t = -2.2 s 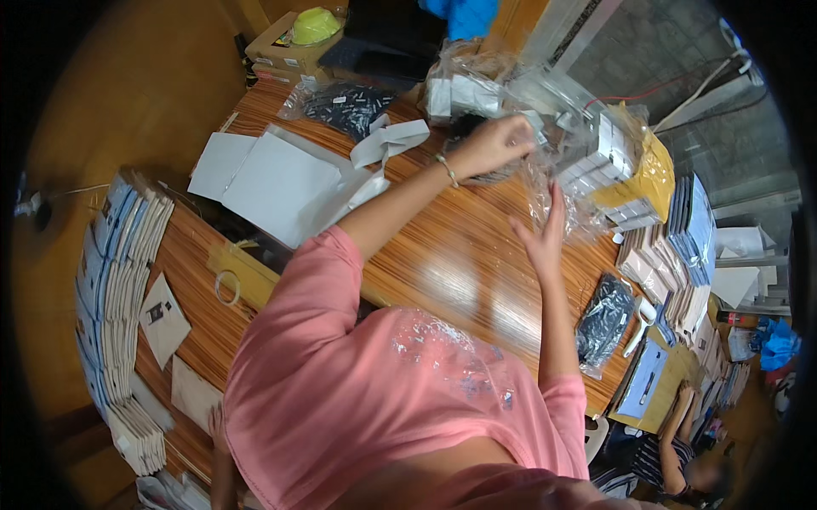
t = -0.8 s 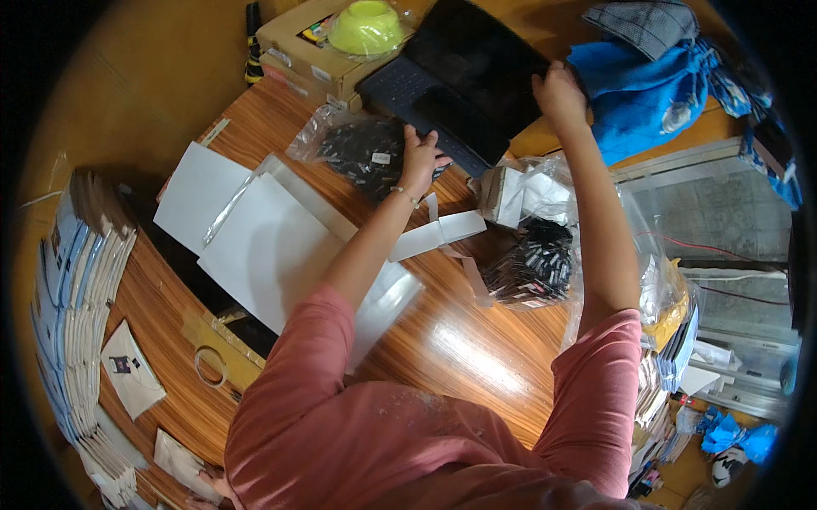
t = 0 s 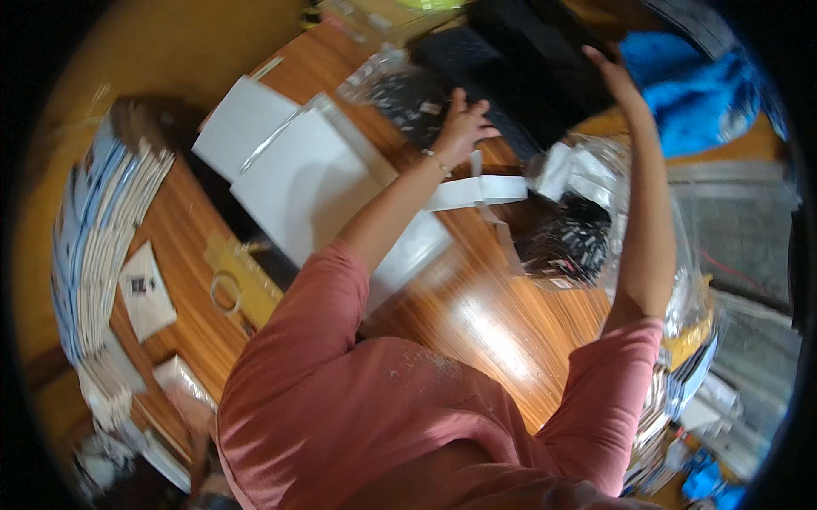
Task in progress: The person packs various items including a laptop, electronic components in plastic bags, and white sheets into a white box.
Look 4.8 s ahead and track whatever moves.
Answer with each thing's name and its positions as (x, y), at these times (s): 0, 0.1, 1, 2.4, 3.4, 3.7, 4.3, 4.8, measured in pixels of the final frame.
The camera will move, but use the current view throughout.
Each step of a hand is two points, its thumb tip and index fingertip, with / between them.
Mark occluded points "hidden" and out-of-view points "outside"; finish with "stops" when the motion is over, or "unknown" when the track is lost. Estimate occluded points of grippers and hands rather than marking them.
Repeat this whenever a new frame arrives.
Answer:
black tablet with keyboard case: (517, 74) (517, 84) (319, 192) (321, 181) stops
black smartphone: (517, 102) (511, 111) (323, 224) (320, 217) stops
clear plastic bag of stacked tags: (654, 251) (654, 251) (654, 251) (667, 405) (509, 309) (501, 347) (486, 393) (498, 356)
left hand: (486, 105)/(474, 91) (480, 116)/(466, 102) (258, 196)/(262, 193) (590, 386)/(661, 305) (563, 308)/(583, 269) (524, 365)/(528, 341) (480, 379)/(471, 360) (498, 357)/(525, 351)
right hand: (582, 42)/(601, 39) (584, 51)/(600, 43) (349, 168)/(356, 149) (751, 381)/(748, 378) (546, 301)/(545, 287) (538, 371)/(563, 339) (524, 423)/(531, 420) (490, 325)/(492, 306)

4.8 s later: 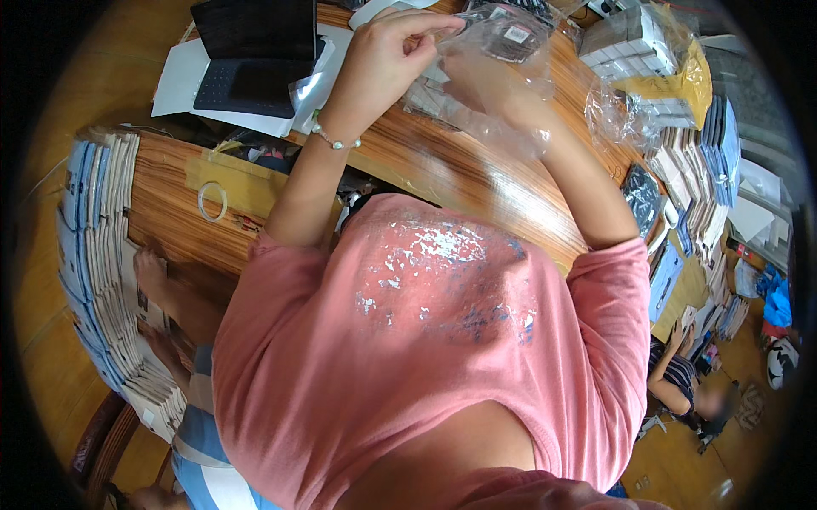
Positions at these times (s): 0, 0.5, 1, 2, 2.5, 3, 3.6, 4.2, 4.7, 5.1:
clear plastic bag of stacked tags: (470, 92) (461, 87) (470, 79) (464, 96) (460, 107) (447, 92) (440, 72) (452, 65) (462, 61) (459, 60)
left hand: (434, 39)/(456, 19) (425, 32)/(449, 15) (442, 43)/(465, 31) (441, 48)/(460, 36) (434, 65)/(456, 56) (422, 38)/(439, 25) (399, 20)/(419, 6) (438, 15)/outside (440, 59)/(447, 1) (491, 45)/(492, 31)

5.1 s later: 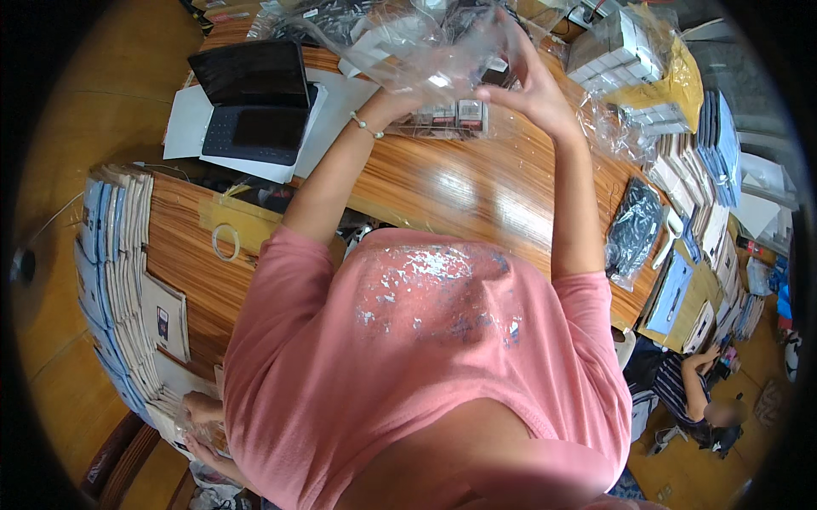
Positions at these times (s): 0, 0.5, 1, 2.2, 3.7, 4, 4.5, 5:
clear plastic bag of stacked tags: (440, 99) (434, 85) outside outside outside outside outside outside
left hand: (469, 81)/(471, 65) (475, 64)/(501, 16) outside outside outside outside outside outside
right hand: (466, 93)/(484, 21) (445, 56)/(451, 38) outside outside outside outside outside outside

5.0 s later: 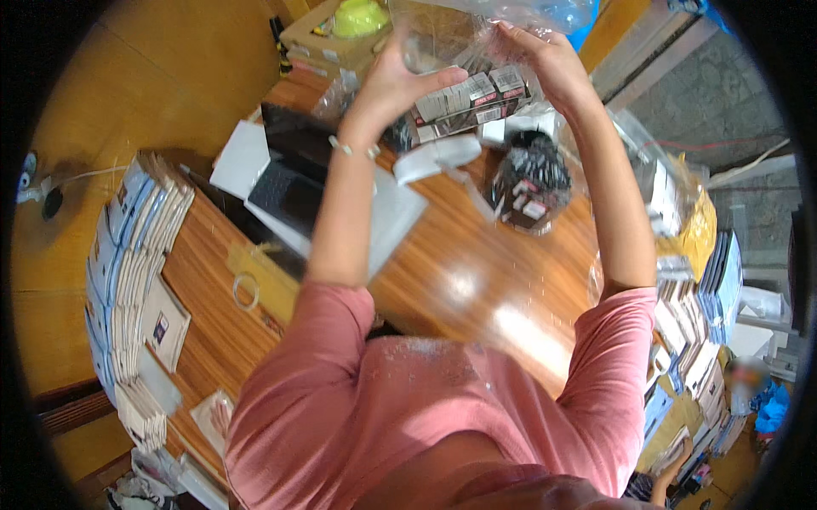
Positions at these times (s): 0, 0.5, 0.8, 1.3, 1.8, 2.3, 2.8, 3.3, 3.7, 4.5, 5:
clear plastic bag of stacked tags: (466, 89) (507, 288) (505, 357) (484, 342) (480, 346) (475, 343) (478, 339) (476, 335) (487, 338) (475, 345) (468, 341)
left hand: (466, 80)/(411, 28) (501, 286)/(510, 269) (488, 356)/(498, 343) (495, 331)/(481, 332) (481, 339)/(474, 339) (474, 340)/(466, 343) (480, 340)/(483, 316) (482, 318)/(474, 304) (469, 340)/(470, 333) (452, 336)/(453, 334) (446, 343)/(452, 309)
right hand: (502, 26)/(491, 29) (529, 298)/(524, 275) (513, 366)/(513, 349) (513, 326)/(507, 325) (488, 341)/(491, 351) (486, 345)/(487, 348) (501, 341)/(498, 335) (503, 329)/(499, 337) (510, 354)/(514, 353) (498, 357)/(509, 350) (487, 362)/(496, 344)

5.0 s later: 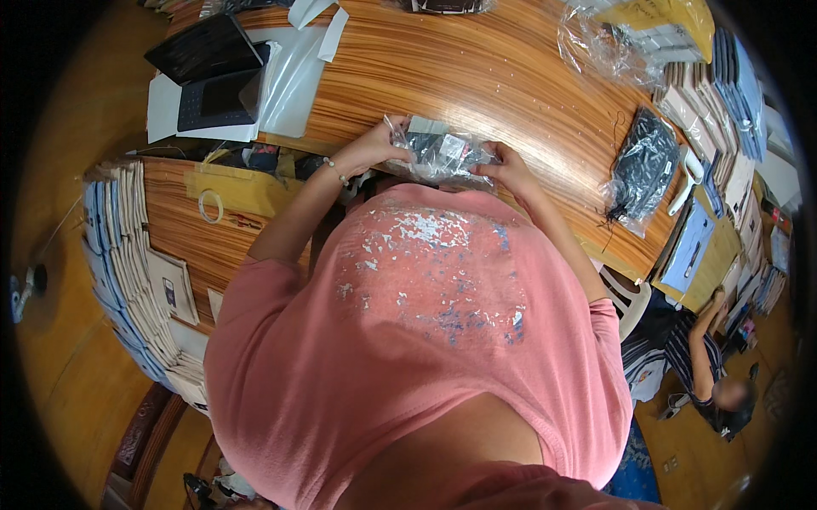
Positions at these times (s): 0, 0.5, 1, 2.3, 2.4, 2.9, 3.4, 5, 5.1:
clear plastic bag of stacked tags: (443, 153) (434, 138) hidden outside outside outside outside outside outside
left hand: (413, 161)/(413, 123) (394, 140)/(398, 87) unknown
right hand: (472, 171)/(480, 151) (459, 155)/(454, 116) unknown

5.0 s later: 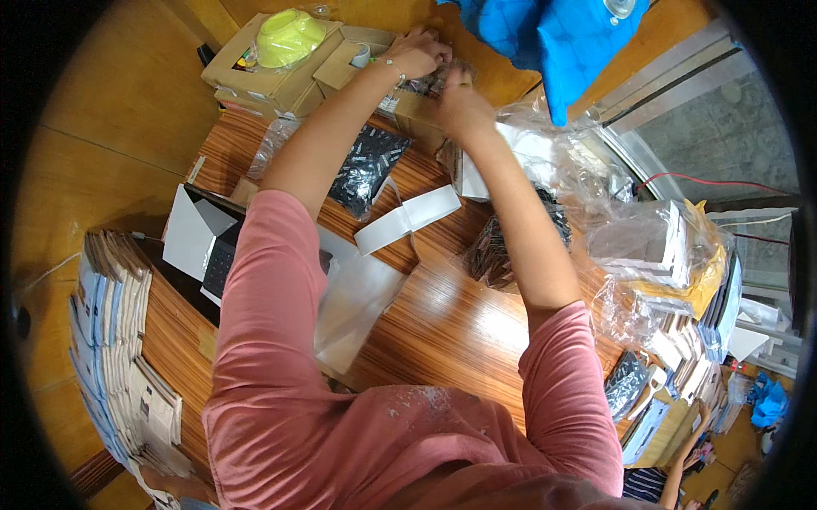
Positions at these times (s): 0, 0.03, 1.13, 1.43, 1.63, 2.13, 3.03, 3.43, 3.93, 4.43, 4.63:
black tablet with keyboard case: (225, 252) (225, 252) (260, 266) (275, 286) (275, 286) (275, 286) (275, 286) (259, 265) (256, 277) (280, 201) (287, 208)
black smartphone: hidden hidden (269, 303) (269, 303) (269, 303) (269, 303) (269, 303) (274, 289) (274, 294) (292, 275) (293, 271)
clear plastic bag of stacked tags: (430, 79) (430, 79) (395, 87) stops
open cardboard box with label: (398, 96) (398, 96) (398, 96) (398, 96) (398, 91) (396, 95) (384, 106) stops
left hand: (442, 61)/(450, 57) (441, 61)/(449, 56) (193, 179)/(182, 158) (206, 170)/(180, 144) (336, 105)/(347, 77) (360, 77)/(363, 76) (174, 210)/(176, 197) (216, 225)/(220, 205) (216, 228)/(217, 202) (215, 161)/(220, 128) (231, 157)/(231, 123)
right hand: (429, 104)/(458, 77) (421, 108)/(450, 79) (336, 278)/(342, 250) (382, 174)/(395, 145) (430, 116)/(429, 96) (424, 123)/(419, 99) (346, 280)/(345, 252) (318, 270)/(329, 259) (317, 281)/(320, 273) (345, 220)/(353, 223) (352, 218)/(355, 213)

